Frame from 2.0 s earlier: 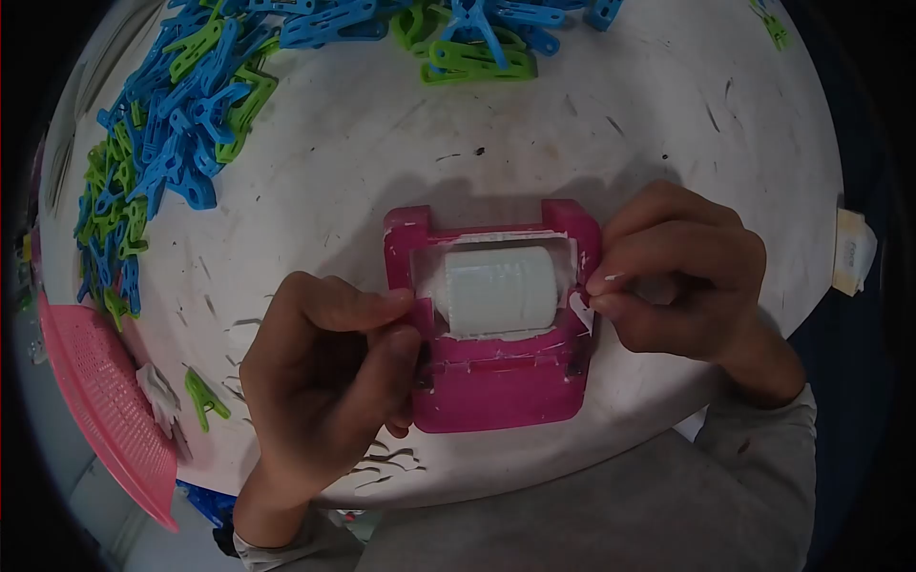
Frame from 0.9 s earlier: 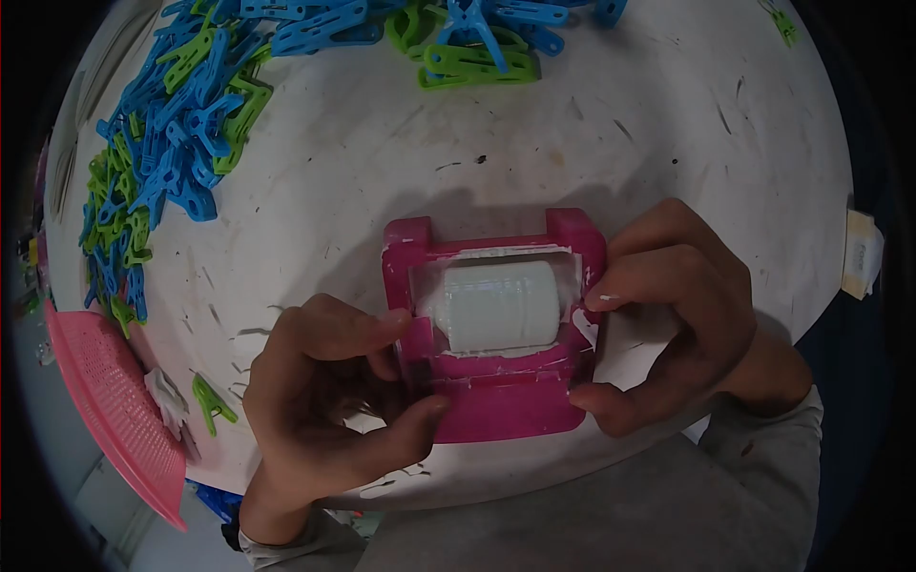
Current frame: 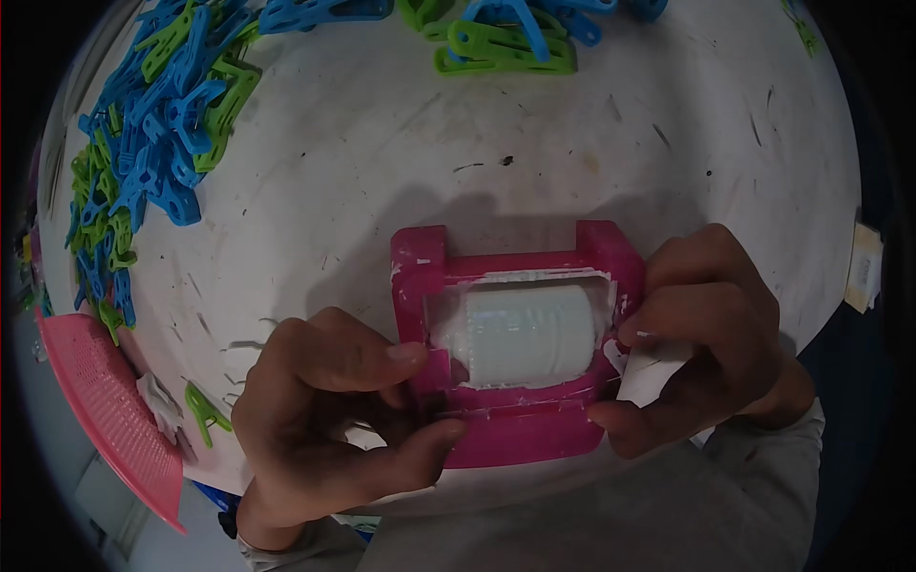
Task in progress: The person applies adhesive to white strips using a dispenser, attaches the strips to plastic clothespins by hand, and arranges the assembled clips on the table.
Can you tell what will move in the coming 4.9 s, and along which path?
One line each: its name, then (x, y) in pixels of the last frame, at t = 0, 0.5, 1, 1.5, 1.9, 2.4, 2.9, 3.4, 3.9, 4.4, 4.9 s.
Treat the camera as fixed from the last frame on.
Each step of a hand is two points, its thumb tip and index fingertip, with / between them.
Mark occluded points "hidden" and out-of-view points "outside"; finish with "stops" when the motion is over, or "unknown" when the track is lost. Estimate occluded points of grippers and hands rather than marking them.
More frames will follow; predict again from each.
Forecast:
pink glue roller dispenser: (515, 347) (515, 349) (513, 351) (527, 434) (525, 516) (503, 518) outside outside stops
white strip: hidden hidden hidden hidden hidden hidden (728, 216) (690, 172) (660, 182) (663, 351) outside
left hand: (453, 437)/(395, 359) (452, 436)/(397, 354) (465, 444)/(384, 352) (470, 454)/(359, 290) (435, 462)/(320, 310) (381, 447)/(331, 381) (413, 474)/(406, 432) (285, 410)/(247, 369) (290, 321)/(276, 316) (224, 447)/(182, 442) outside
right hand: (576, 417)/(635, 328) (572, 413)/(632, 325) (578, 405)/(633, 323) (634, 353)/(608, 270) (597, 395)/(644, 341) (601, 406)/(632, 384) (668, 312)/(695, 275) (684, 184)/(690, 191) (671, 179)/(696, 196) (706, 156)/(729, 103) (608, 525)/outside

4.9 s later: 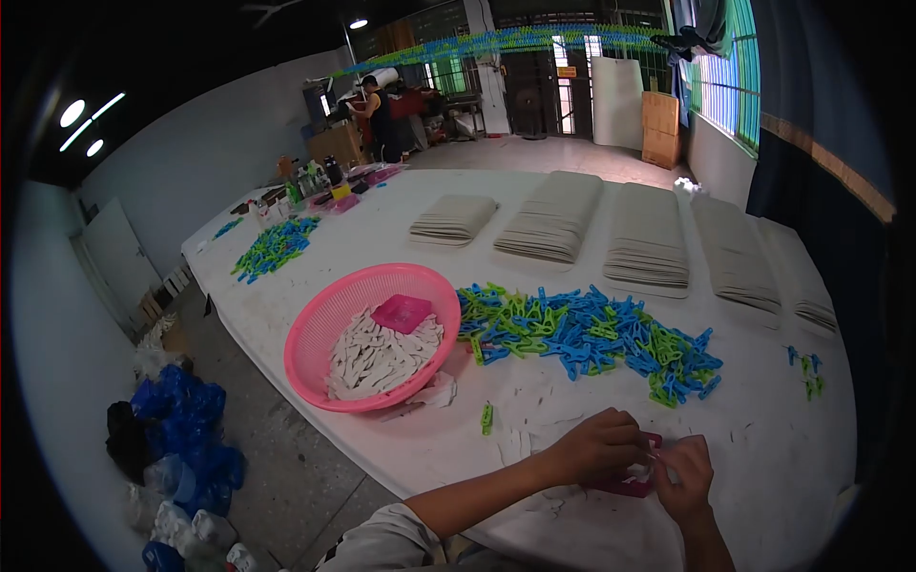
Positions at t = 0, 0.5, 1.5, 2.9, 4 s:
left hand: (628, 467)/(646, 457) (636, 449)/(640, 435) (636, 450)/(637, 440) (630, 437)/(637, 423) (632, 440)/(639, 427)
right hand: (657, 463)/(661, 457) (672, 457)/(675, 450) (674, 454)/(676, 448) stops

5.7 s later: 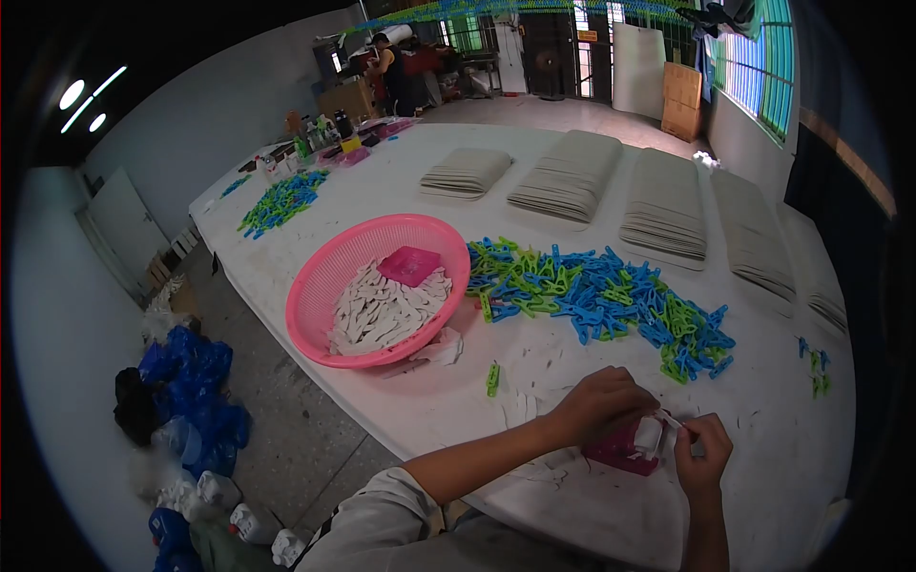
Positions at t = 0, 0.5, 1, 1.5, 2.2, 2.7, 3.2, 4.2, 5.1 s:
left hand: (640, 414)/(649, 403) (641, 415)/(649, 405) (641, 415)/(649, 405) (639, 416)/(649, 405) (640, 418)/(650, 407) (642, 418)/(651, 407) (641, 419)/(651, 409) (647, 421)/(657, 408) (652, 436)/(675, 418)

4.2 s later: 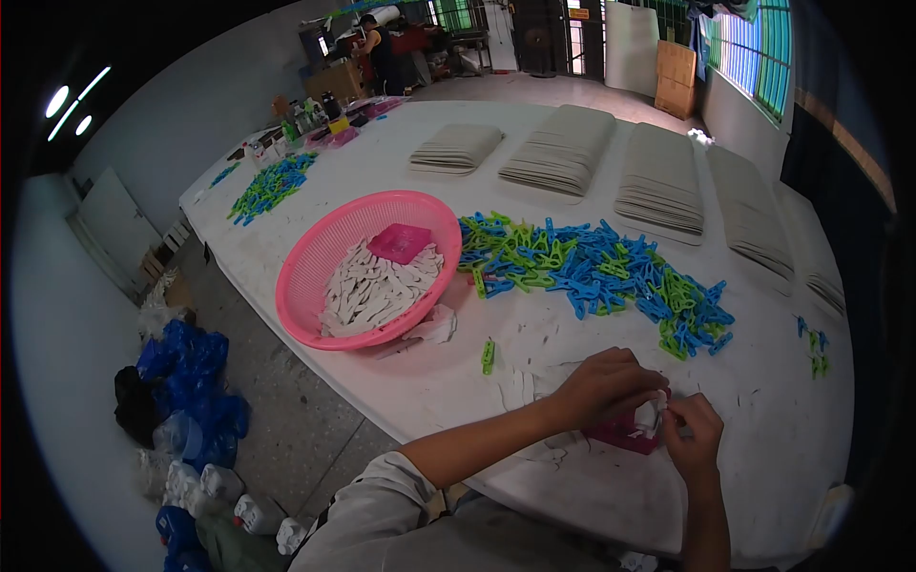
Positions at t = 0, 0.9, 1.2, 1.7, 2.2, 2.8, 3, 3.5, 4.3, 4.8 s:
left hand: (648, 398)/(658, 385) (654, 414)/(677, 395) (653, 414)/(675, 394) (652, 413)/(672, 393) (655, 412)/(666, 392) (654, 410)/(659, 392) (653, 411)/(658, 392) (654, 412)/(658, 396) (648, 398)/(661, 384) (649, 398)/(660, 383)

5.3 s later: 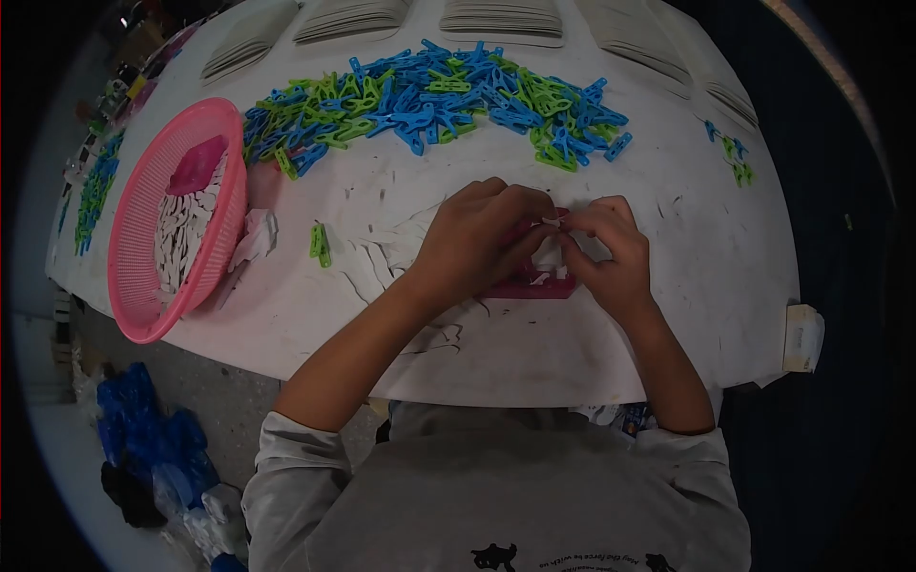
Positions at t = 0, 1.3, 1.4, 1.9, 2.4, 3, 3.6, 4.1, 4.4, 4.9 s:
white strip: (552, 223) (549, 228) (549, 229) (551, 228) (555, 230) (574, 233) (562, 210) (548, 194) (538, 190) (490, 177)
left hand: (538, 232)/(540, 213) (510, 239)/(527, 219) (512, 239)/(526, 221) (522, 240)/(529, 223) (525, 243)/(533, 224) (531, 238)/(536, 219) (535, 241)/(539, 227) (534, 223)/(536, 200) (516, 211)/(522, 196) (489, 170)/(478, 164)
right hand: (562, 239)/(564, 225) (568, 242)/(563, 232) (572, 243)/(565, 232) (575, 243)/(567, 232) (577, 242)/(570, 230) (592, 240)/(585, 224) (562, 219)/(568, 181) (546, 205)/(553, 167) (541, 203)/(545, 164) (609, 157)/(628, 125)

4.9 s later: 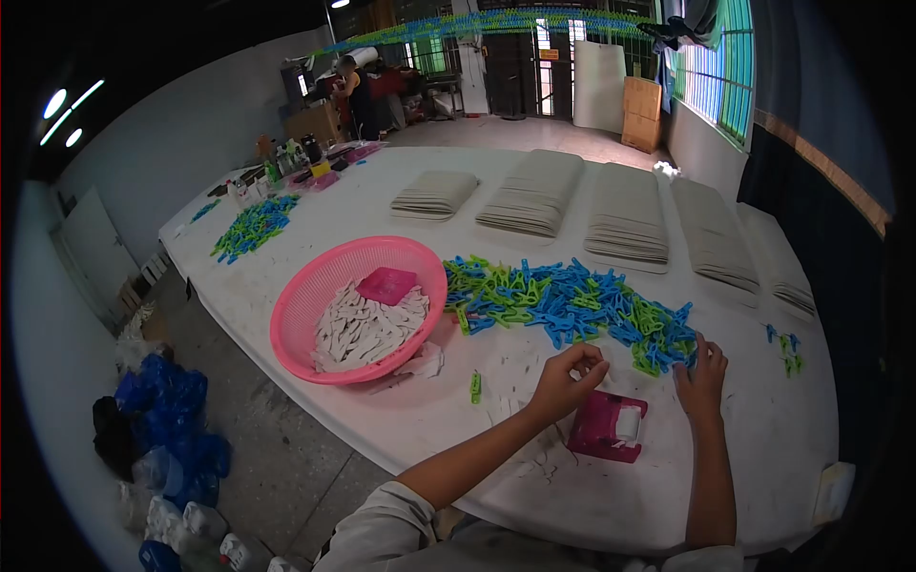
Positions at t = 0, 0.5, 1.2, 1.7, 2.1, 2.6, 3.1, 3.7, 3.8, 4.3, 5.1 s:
white strip: (604, 372) (618, 388) (623, 379) (625, 389) (628, 388) (629, 388) (631, 390) (632, 393) stops
blue clothespin: (691, 357) (693, 377) (673, 383) (655, 390) (647, 397) (647, 399) (648, 399) (644, 403) stops
left hand: (605, 367)/(599, 362) (613, 383)/(612, 376) (616, 385)/(616, 376) (614, 396)/(615, 383) (614, 398)/(617, 386) (613, 398)/(616, 388) (616, 398)/(617, 390) (618, 399)/(620, 391) (617, 401)/(619, 393) (622, 405)/(623, 394) (610, 405)/(620, 394)
right hand: (682, 365)/(698, 340) (685, 382)/(703, 368) (660, 387)/(674, 371) (649, 393)/(657, 381) (638, 401)/(647, 385) (634, 407)/(647, 389) (634, 407)/(647, 390) (638, 411)/(643, 393) stops

